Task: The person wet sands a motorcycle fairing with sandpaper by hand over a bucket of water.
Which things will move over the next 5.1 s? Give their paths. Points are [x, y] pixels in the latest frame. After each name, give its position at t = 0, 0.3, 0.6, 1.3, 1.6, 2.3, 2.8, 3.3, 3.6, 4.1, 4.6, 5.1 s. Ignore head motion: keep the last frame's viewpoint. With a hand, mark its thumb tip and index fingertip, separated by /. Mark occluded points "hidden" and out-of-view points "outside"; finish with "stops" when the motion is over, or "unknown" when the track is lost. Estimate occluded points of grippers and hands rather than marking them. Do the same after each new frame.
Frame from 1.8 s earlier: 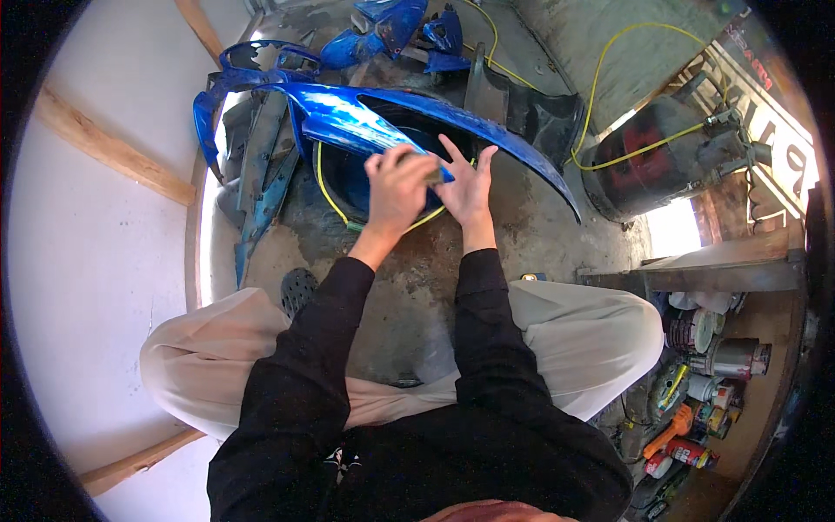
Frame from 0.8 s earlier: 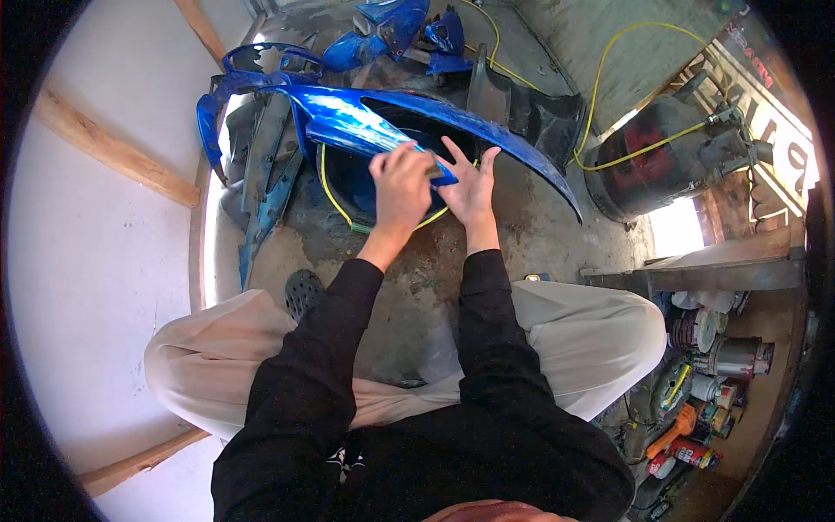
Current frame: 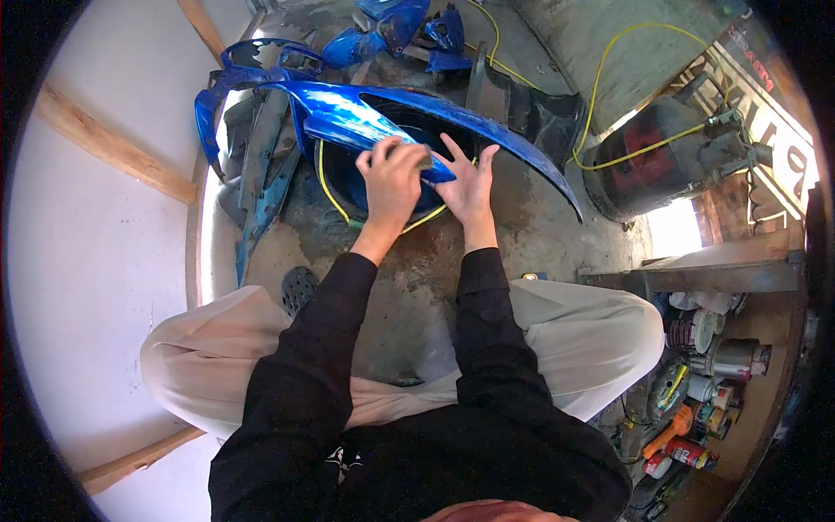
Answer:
folded sandpaper pad: [420, 159] [407, 148] [336, 131] [350, 136] [333, 127] [404, 152] [401, 154] [423, 170] [433, 178] [427, 173] [407, 164] [416, 169]
left hand: [415, 159]/[424, 148] [405, 153]/[413, 141] [334, 122]/[342, 113] [344, 133]/[347, 132] [345, 128]/[340, 115] [419, 157]/[414, 137] [411, 152]/[407, 137] [428, 165]/[425, 168] [437, 170]/[435, 173] [430, 169]/[427, 176] [422, 163]/[417, 176] [428, 171]/[423, 179]

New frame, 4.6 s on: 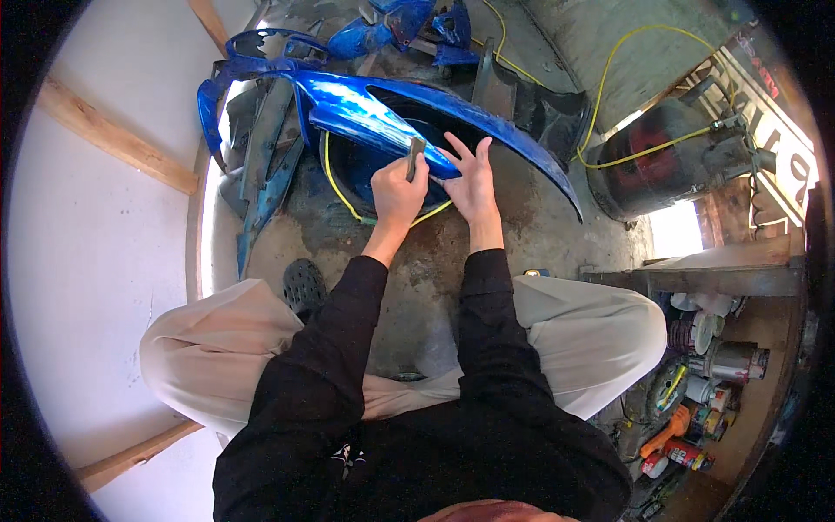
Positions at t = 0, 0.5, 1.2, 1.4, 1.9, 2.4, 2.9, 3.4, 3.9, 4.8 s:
folded sandpaper pad: [415, 157] [424, 162] [447, 178] [427, 155] [411, 144] [417, 150] [389, 130] [401, 135] [410, 145] [444, 183]
left hand: [430, 156]/[425, 169] [436, 164]/[431, 172] [449, 177]/[441, 184] [436, 154]/[428, 167] [420, 143]/[415, 159] [426, 150]/[419, 161] [398, 126]/[395, 142] [409, 133]/[403, 148] [422, 141]/[411, 156] [452, 183]/[445, 184]

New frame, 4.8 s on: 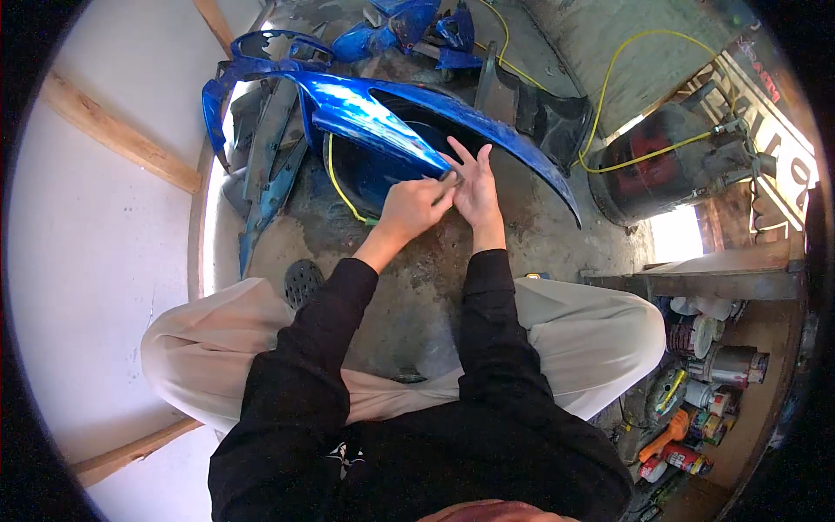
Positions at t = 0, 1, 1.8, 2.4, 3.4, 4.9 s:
folded sandpaper pad: [445, 185] [425, 160] [425, 164] [437, 178] [437, 174] [448, 179]
left hand: [453, 185]/[446, 186] [443, 170]/[441, 171] [436, 165]/[433, 168] [441, 170]/[440, 170] [441, 168]/[438, 169] [453, 174]/[448, 176]

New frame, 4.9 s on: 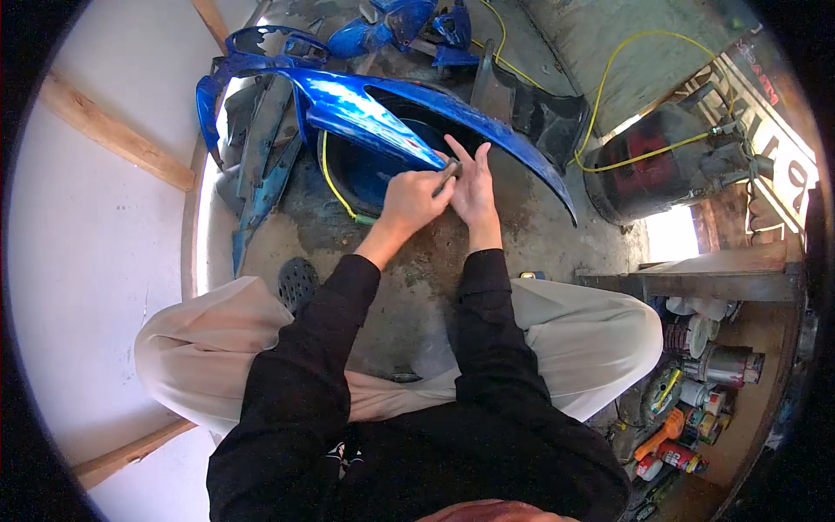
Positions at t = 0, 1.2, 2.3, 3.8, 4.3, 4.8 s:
folded sandpaper pad: [445, 177] [428, 170] [438, 178] [414, 156] [422, 164] [430, 174]
left hand: [450, 172]/[444, 174] [435, 167]/[431, 173] [441, 171]/[437, 176] [429, 160]/[428, 166] [438, 167]/[433, 174] [437, 169]/[432, 177]

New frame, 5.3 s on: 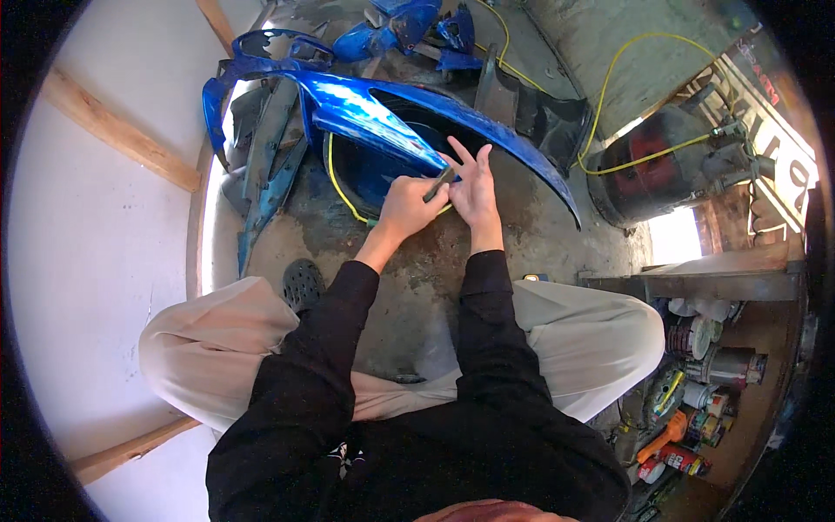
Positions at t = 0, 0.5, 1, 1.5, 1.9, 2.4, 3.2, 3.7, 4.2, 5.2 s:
folded sandpaper pad: [440, 183] [427, 165] [419, 158] [434, 173] [424, 161] [435, 174] [429, 166] [433, 172] [437, 174] [429, 164]
left hand: [444, 177]/[441, 180] [436, 164]/[434, 168] [434, 160]/[429, 167] [439, 168]/[435, 175] [439, 167]/[437, 171] [442, 174]/[436, 180] [436, 166]/[434, 169] [441, 174]/[438, 179] [438, 167]/[434, 171] [439, 167]/[440, 142]

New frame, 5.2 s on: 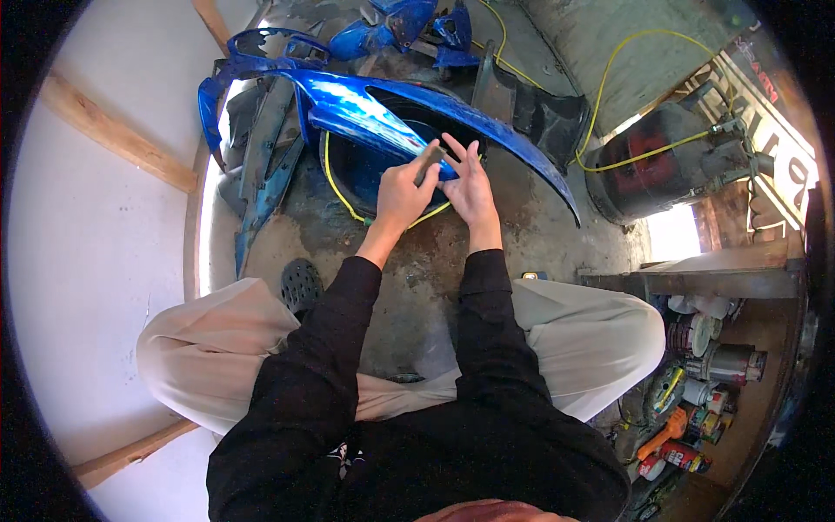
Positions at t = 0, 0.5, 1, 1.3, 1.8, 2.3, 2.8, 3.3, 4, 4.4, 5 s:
left hand: [438, 165]/[439, 140] [442, 171]/[448, 148] [438, 162]/[438, 149] [441, 169]/[440, 156] [437, 165]/[435, 153] [441, 169]/[442, 156] [439, 169]/[439, 154] [437, 163]/[437, 153] [433, 159]/[433, 147] [439, 166]/[438, 155] [438, 166]/[437, 157]

